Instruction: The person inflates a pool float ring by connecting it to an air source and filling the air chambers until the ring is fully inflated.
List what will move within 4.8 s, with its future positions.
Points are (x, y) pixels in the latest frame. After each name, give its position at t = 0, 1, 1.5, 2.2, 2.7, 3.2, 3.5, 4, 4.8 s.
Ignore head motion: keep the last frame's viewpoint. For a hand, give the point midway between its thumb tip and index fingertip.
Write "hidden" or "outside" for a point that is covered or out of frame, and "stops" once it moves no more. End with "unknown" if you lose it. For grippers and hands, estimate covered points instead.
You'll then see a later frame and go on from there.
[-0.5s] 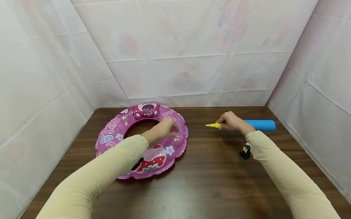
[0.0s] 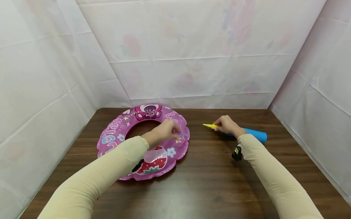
right hand: (210, 127) (188, 135) (182, 134) (179, 132) (176, 134) (177, 135) (176, 135) (174, 135) (173, 136)

